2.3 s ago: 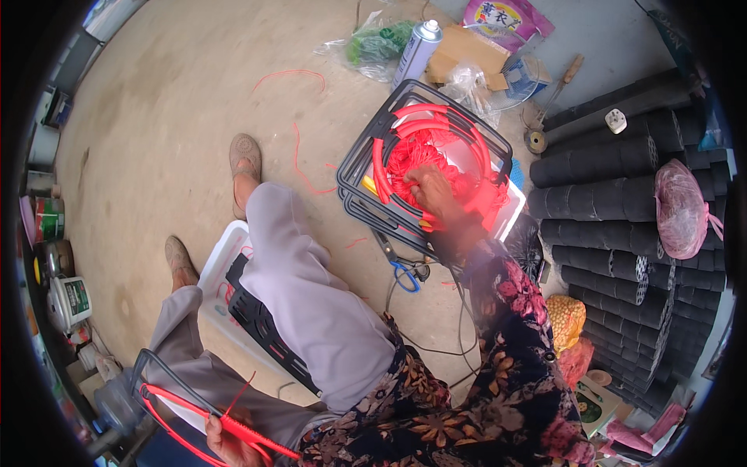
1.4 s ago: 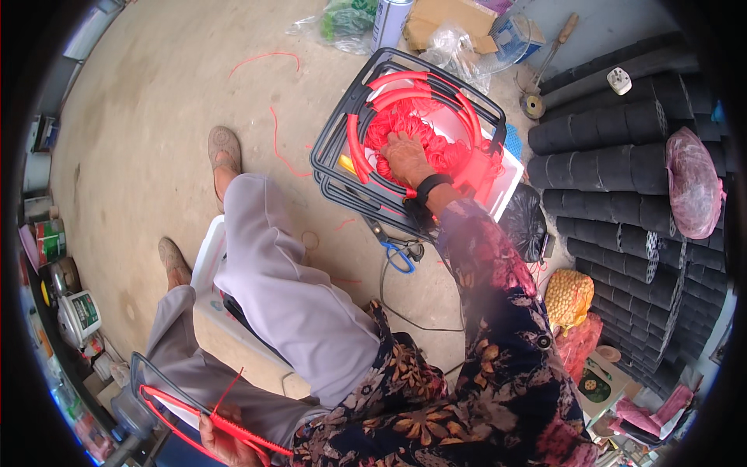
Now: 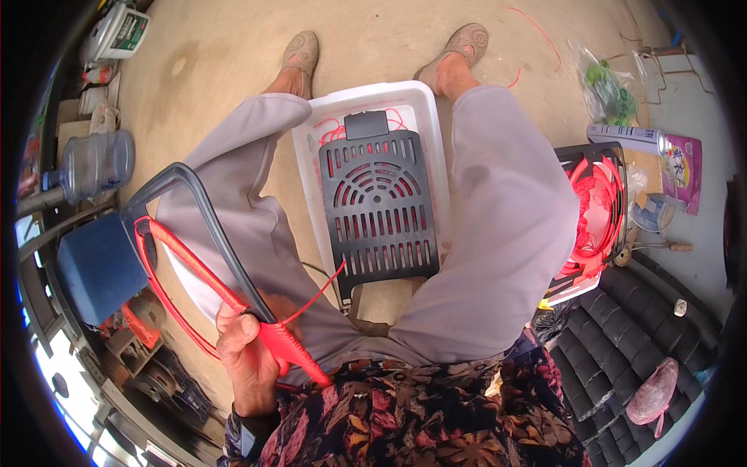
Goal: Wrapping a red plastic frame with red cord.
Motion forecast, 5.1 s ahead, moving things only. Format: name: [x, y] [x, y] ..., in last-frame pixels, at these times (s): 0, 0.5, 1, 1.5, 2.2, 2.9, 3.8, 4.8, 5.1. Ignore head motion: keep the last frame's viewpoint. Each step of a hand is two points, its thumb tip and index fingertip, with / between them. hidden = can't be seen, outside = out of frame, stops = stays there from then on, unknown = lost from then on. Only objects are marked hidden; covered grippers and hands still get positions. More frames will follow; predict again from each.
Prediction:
black frame with ring, partly wrapped in red cord: [204, 271] [207, 270] [211, 270] [204, 278] [198, 276] [211, 267] [215, 293] [220, 281] [208, 287]
black slotted plastic panel: [377, 204] [360, 208] [370, 210] [335, 230] [310, 246] [354, 206] [412, 147] [408, 133] [408, 133]
left hand: [248, 316]/[260, 308] [270, 316]/[270, 294] [273, 315]/[270, 295] [249, 315]/[263, 310] [228, 310]/[254, 313] [276, 295]/[271, 275] [282, 293]/[280, 285] [283, 298]/[281, 289] [269, 296]/[267, 286]
right hand: [514, 215]/[509, 206] [501, 200]/[495, 192] [500, 205]/[495, 195] [435, 234]/[425, 222] [365, 276]/[347, 261] [432, 216]/[420, 208] [489, 154]/[482, 146] [536, 153]/[529, 146] [575, 141]/[567, 131]

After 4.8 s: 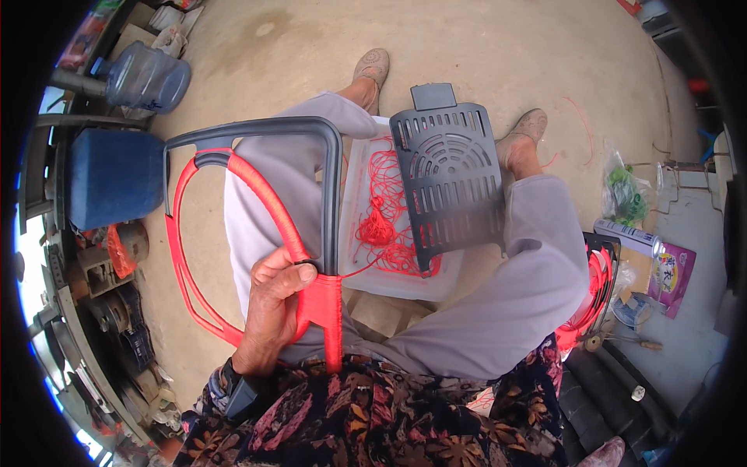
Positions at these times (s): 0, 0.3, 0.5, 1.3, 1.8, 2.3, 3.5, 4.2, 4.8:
black frame with ring, partly wrapped in red cord: [257, 231] [240, 232] [241, 231] [232, 223] [235, 225] [236, 229] [235, 245] [243, 249] [245, 245]
bundle of red cord: [376, 226] [376, 226] [375, 226] [373, 226] [380, 230] [375, 223] [443, 304] [425, 360] [435, 346]
left hand: [310, 269]/[312, 260] [298, 263]/[299, 253] [312, 259]/[316, 250] [286, 260]/[286, 249] [294, 270]/[297, 258] [290, 258]/[293, 248] [298, 245]/[302, 243] [310, 258]/[315, 252] [314, 254]/[320, 246]
right hand: [545, 228]/[542, 220] [583, 225]/[578, 216] [602, 204]/[592, 191] [381, 225]/[389, 225] [381, 226]/[394, 221] [383, 220]/[373, 211] [486, 237]/[448, 235] [460, 324]/[433, 297] [457, 284]/[441, 280]

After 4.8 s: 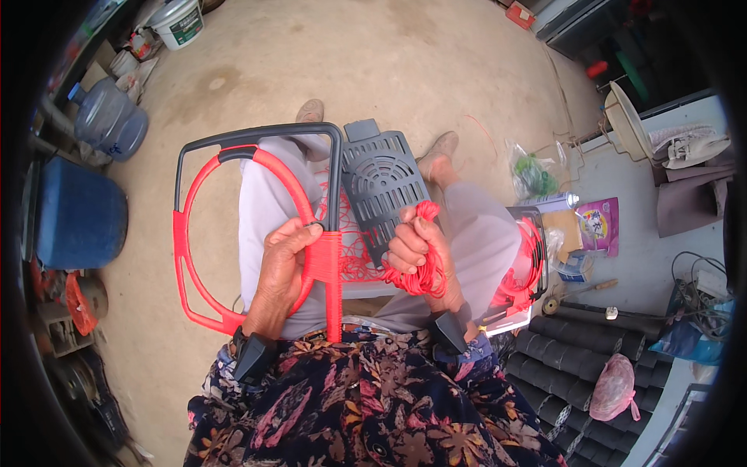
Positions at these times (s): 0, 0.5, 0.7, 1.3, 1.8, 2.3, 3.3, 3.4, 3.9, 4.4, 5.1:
black frame with ring, partly wrapped in red cord: [257, 228] [260, 225] [261, 224] [263, 229] [256, 228] [259, 229] [269, 228] [269, 228] [275, 221] [284, 221] [272, 218]
bundle of red cord: [421, 255] [516, 275] [527, 296] [465, 288] [471, 267] [462, 270] [418, 285] [411, 286] [408, 284] [414, 283] [457, 274]
left hand: [316, 225]/[318, 222] [312, 226]/[315, 224] [312, 226]/[315, 223] [335, 234]/[340, 230] [338, 227]/[344, 228] [342, 231]/[348, 232] [328, 244]/[342, 249] [326, 246]/[341, 251] [338, 247]/[351, 287] [318, 241]/[334, 254] [293, 225]/[311, 230]
right hand: [420, 219]/[410, 217] [529, 254]/[525, 253] [532, 276]/[530, 272] [458, 290]/[462, 285] [457, 248]/[459, 250] [445, 250]/[447, 249] [379, 275]/[388, 266] [375, 276]/[381, 266] [376, 275]/[382, 267] [431, 241]/[400, 235] [455, 244]/[445, 247]

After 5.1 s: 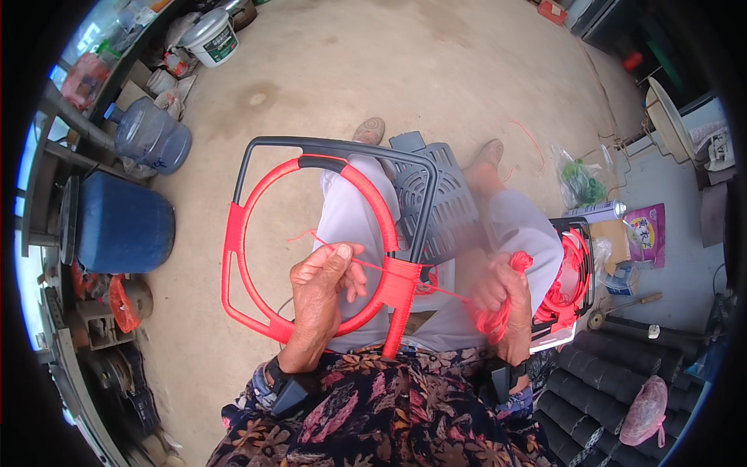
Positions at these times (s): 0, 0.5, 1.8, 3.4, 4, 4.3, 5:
black frame with ring, partly wrapped in red cord: [322, 239] [327, 241] [326, 235] [324, 240] [328, 234] [328, 234] [336, 227]
bundle of red cord: [505, 294] [527, 290] [417, 272] [445, 237] [437, 235] [447, 230] [485, 256]
left hand: [344, 247]/[361, 250] [354, 248]/[366, 253] [347, 246]/[353, 254] [373, 248]/[393, 251] [385, 244]/[395, 248] [383, 250]/[390, 252] [378, 257]/[386, 249]
right hand: [504, 263]/[495, 267] [534, 252]/[525, 254] [402, 280]/[403, 265] [450, 243]/[453, 232] [441, 243]/[444, 233] [446, 240]/[451, 231] [460, 256]/[463, 251]

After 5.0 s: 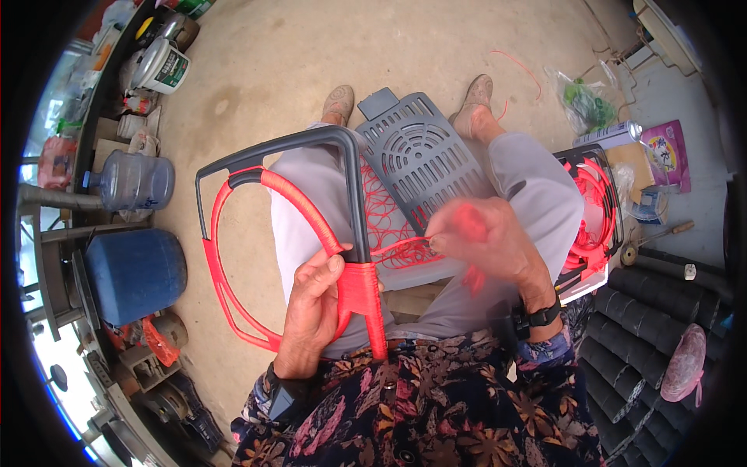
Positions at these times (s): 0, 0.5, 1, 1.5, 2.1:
black frame with ring, partly wrapped in red cord: [286, 239] [285, 238] [313, 222] [286, 238] [264, 254]
bundle of red cord: [469, 233] [435, 231] [466, 260] [427, 261] [397, 263]
left hand: [339, 260]/[352, 245] [339, 256]/[356, 249] [370, 274]/[364, 243] [366, 274]/[364, 246] [361, 279]/[356, 247]
right hand: [435, 240]/[440, 231] [420, 242]/[420, 228] [418, 250]/[419, 235] [393, 258]/[394, 253] [382, 263]/[385, 259]

